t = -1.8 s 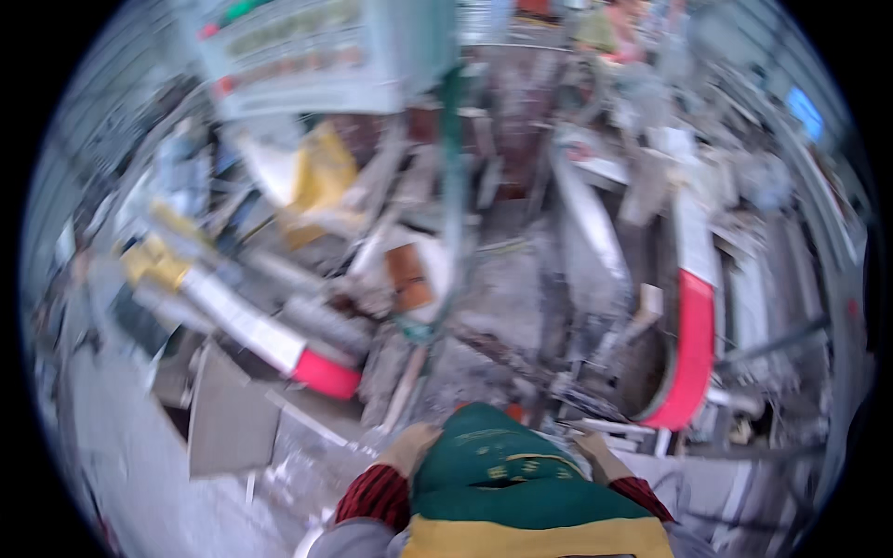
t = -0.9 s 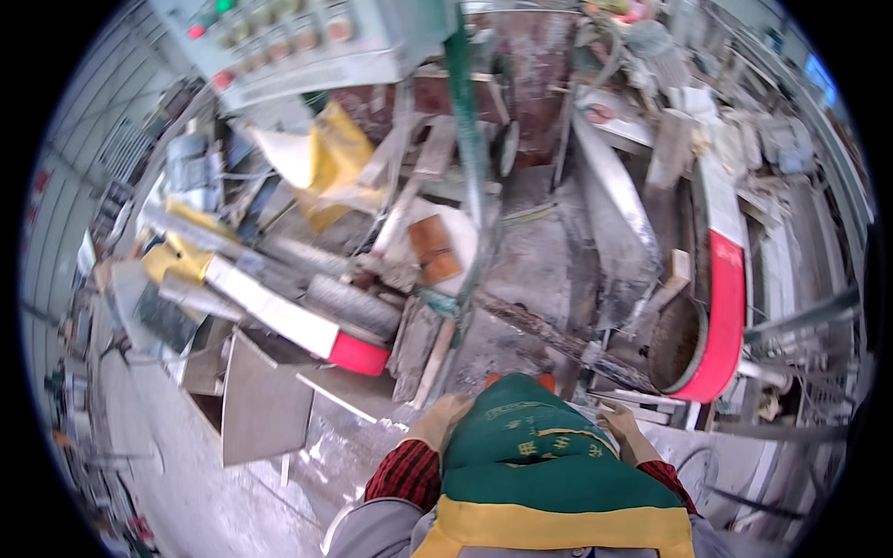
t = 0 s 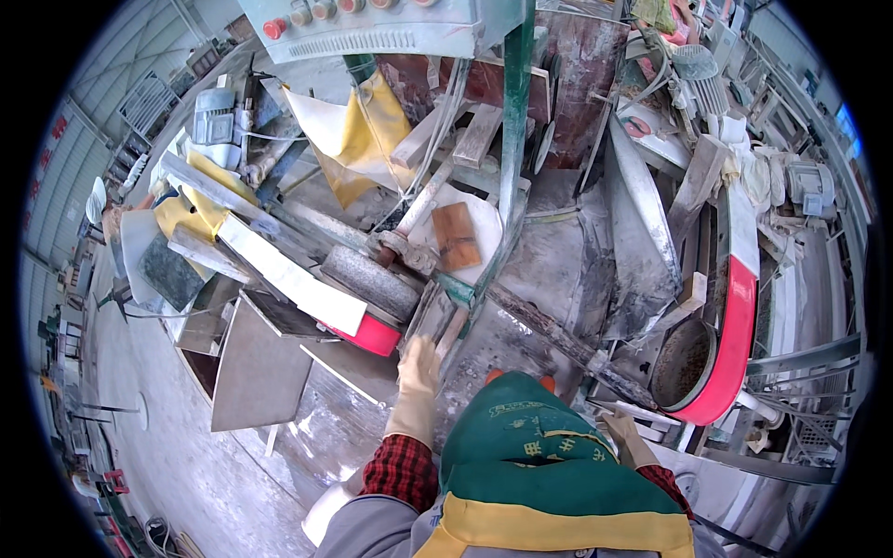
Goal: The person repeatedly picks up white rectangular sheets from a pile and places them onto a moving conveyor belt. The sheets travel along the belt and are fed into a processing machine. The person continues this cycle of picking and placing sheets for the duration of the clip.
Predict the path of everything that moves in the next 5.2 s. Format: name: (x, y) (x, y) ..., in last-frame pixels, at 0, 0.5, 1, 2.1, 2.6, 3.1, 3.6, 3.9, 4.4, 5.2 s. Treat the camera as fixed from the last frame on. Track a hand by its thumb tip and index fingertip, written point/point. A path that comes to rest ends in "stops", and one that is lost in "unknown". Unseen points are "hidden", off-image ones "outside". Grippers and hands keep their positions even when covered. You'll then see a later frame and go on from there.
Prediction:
white rectangular tile: (336, 308) (336, 308) (359, 307) (732, 285) (738, 271) (738, 267) (746, 260) (746, 260) (746, 260) hidden
white rectangular tile: (290, 279) (290, 279) (290, 279) hidden hidden (569, 262) (640, 251) (718, 252) (739, 286) (749, 277)
left hand: (416, 341)/(419, 336) (407, 341)/(401, 319) (383, 319)/(387, 313) (372, 284)/(347, 269) (467, 272)/(445, 251) (553, 295)/(546, 262) (621, 283)/(622, 247) (688, 297)/(707, 259) (549, 261)/(546, 232) (331, 269)/(285, 278)
right hand: (601, 414)/(600, 407) (602, 414)/(599, 405) (594, 403)/(593, 393) (718, 297)/(726, 296) (728, 274)/(738, 284) (731, 269)/(737, 282) (732, 276)/(734, 274) (687, 273)/(703, 262) (728, 291)/(748, 303) (752, 301)/(751, 297)

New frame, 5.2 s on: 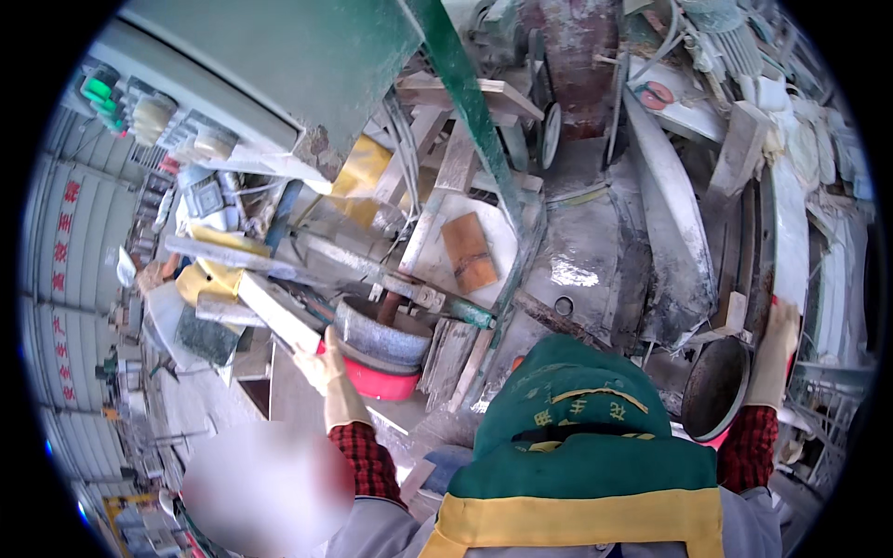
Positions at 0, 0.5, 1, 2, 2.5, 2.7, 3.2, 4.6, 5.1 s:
white rectangular tile: (297, 333) (331, 338) (372, 344) (787, 311) (789, 304) stops
white rectangular tile: hidden hidden hidden hidden (282, 325) (282, 325) (287, 328) (648, 292) (781, 327)
left hand: (330, 331)/(293, 345) (362, 308)/(344, 299) (398, 343)/(371, 317) (549, 305)/(539, 270) (380, 305)/(357, 301) (343, 322)/(306, 325) (318, 323)/(289, 329) (598, 337)/(600, 271) (567, 313)/(568, 272)
right hand: (792, 313)/(792, 303) (676, 312)/(683, 301) (576, 307)/(581, 287) (763, 308)/(784, 327) (783, 329)/(788, 324) (773, 318)/(778, 310) (692, 272)/(701, 263) (604, 304)/(637, 264) (767, 328)/(781, 331)

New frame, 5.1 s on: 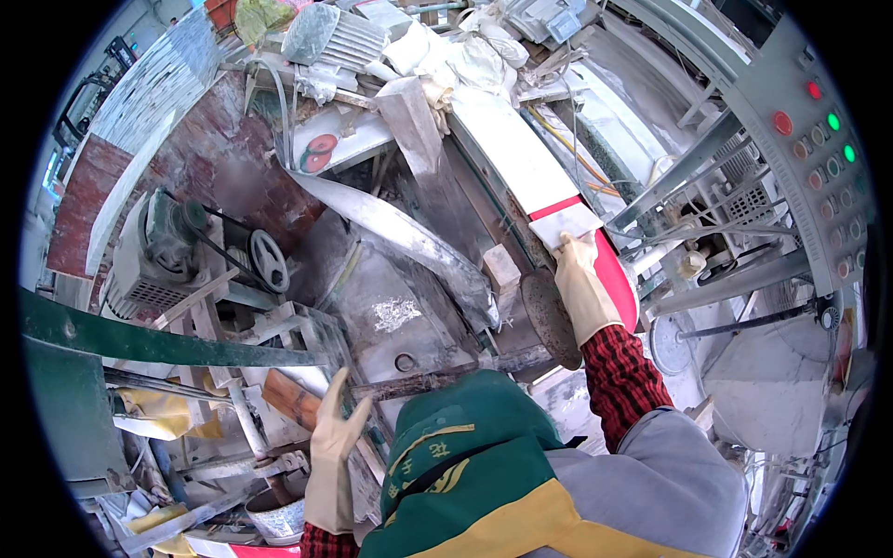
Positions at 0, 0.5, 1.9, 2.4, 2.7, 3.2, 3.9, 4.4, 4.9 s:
white rectangular tile: (565, 225) (563, 213) (555, 204) (555, 204) (555, 204) (555, 204) (555, 204) hidden hidden
white rectangular tile: hidden hidden (225, 551) (233, 549) outside (267, 514) (577, 237) (567, 224) (560, 214)
left hand: (368, 403)/(344, 372) (316, 456)/(303, 441) (240, 551)/(227, 553) (228, 531)/(213, 539) (257, 531)/(233, 541) (278, 490)/(251, 492) (378, 357)/(367, 339) (317, 431)/(315, 419) (250, 527)/(233, 532)
right hand: (559, 232)/(577, 219) (561, 216)/(572, 213) (446, 292)/(451, 277) (439, 335)/(437, 320) (452, 328)/(451, 313) (370, 397)/(358, 381) (556, 245)/(585, 234) (570, 236)/(584, 226) (566, 227)/(568, 214)

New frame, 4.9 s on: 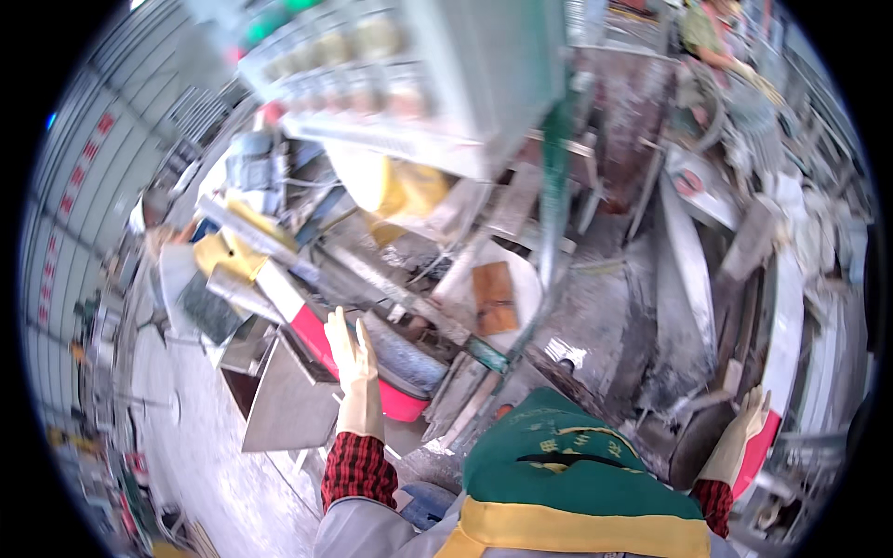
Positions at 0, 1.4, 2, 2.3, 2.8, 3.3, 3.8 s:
white rectangular tile: (282, 294) (282, 294) (282, 294) (307, 334) (372, 385) (699, 371) (762, 399)
white rectangular tile: hidden (278, 291) (290, 302) (308, 325) (343, 356) (447, 353) (592, 338)
left hand: (361, 324)/(338, 311) (316, 301)/(292, 291) (303, 288)/(281, 280) (323, 310)/(296, 302) (362, 352)/(329, 334) (363, 350)/(337, 342) (603, 344)/(599, 292)
right hand: (761, 396)/(766, 391) (605, 329)/(610, 317) (394, 374)/(390, 349) (350, 378)/(347, 331) (411, 416)/(383, 376) (690, 371)/(703, 358) (756, 400)/(766, 416)

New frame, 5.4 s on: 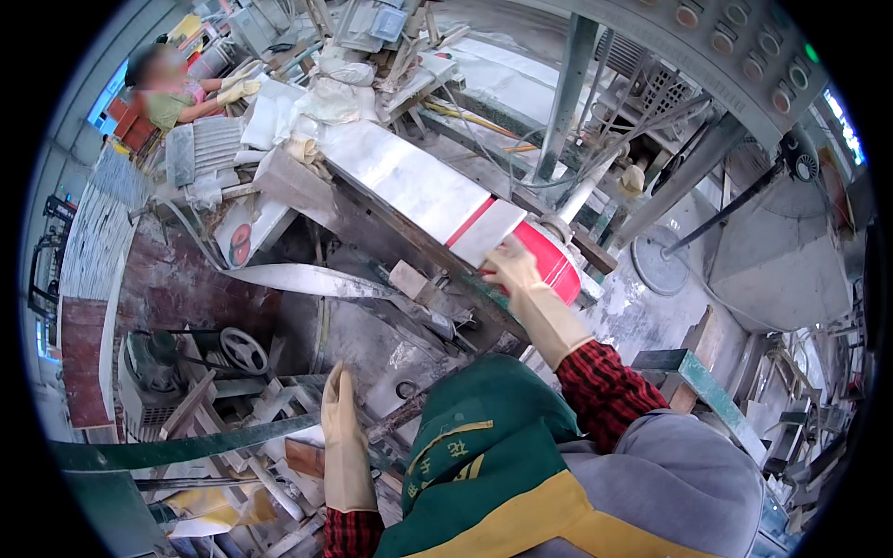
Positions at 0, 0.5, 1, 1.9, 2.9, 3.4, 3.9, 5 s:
white rectangular tile: (488, 233) (488, 227) (469, 218) (469, 218) (469, 218) (469, 218) (469, 218) hidden
white rectangular tile: hidden hidden outside outside (326, 517) (409, 330) (494, 230) (477, 248)
left hand: (344, 375)/(341, 364) (296, 498)/(297, 489) outside outside outside (382, 318)/(377, 292) (361, 361)/(362, 349) outside
right hand: (490, 253)/(506, 230) (517, 241)/(513, 227) (495, 216)/(489, 207) (386, 312)/(378, 312) (370, 419)/(363, 409) (419, 354)/(415, 327) (488, 253)/(494, 237) (522, 343)/(515, 328)

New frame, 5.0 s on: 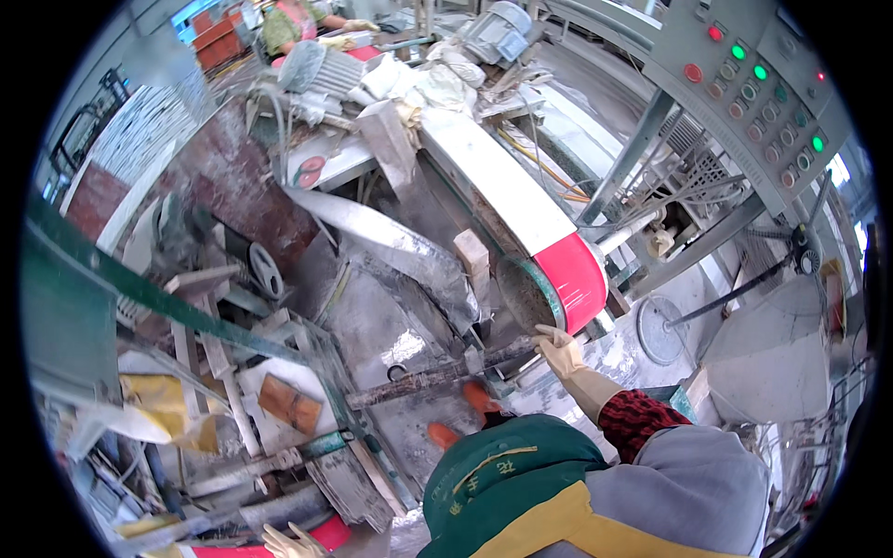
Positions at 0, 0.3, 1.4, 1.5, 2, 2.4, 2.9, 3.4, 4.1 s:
left hand: (293, 523)/(266, 522) (304, 525)/(274, 526) (336, 522)/(302, 522) (341, 518)/(311, 519) (440, 514)/(439, 514) (426, 501)/(422, 502) (441, 512)/(438, 509) (440, 496)/(434, 492) (442, 497)/(436, 492)
right hand: (540, 341)/(536, 329) (529, 364)/(529, 356) (497, 363)/(494, 355) (496, 368)/(492, 358) (539, 368)/(537, 361) (509, 364)/(505, 359) (525, 362)/(520, 354) (518, 365)/(514, 359) (518, 374)/(513, 362)

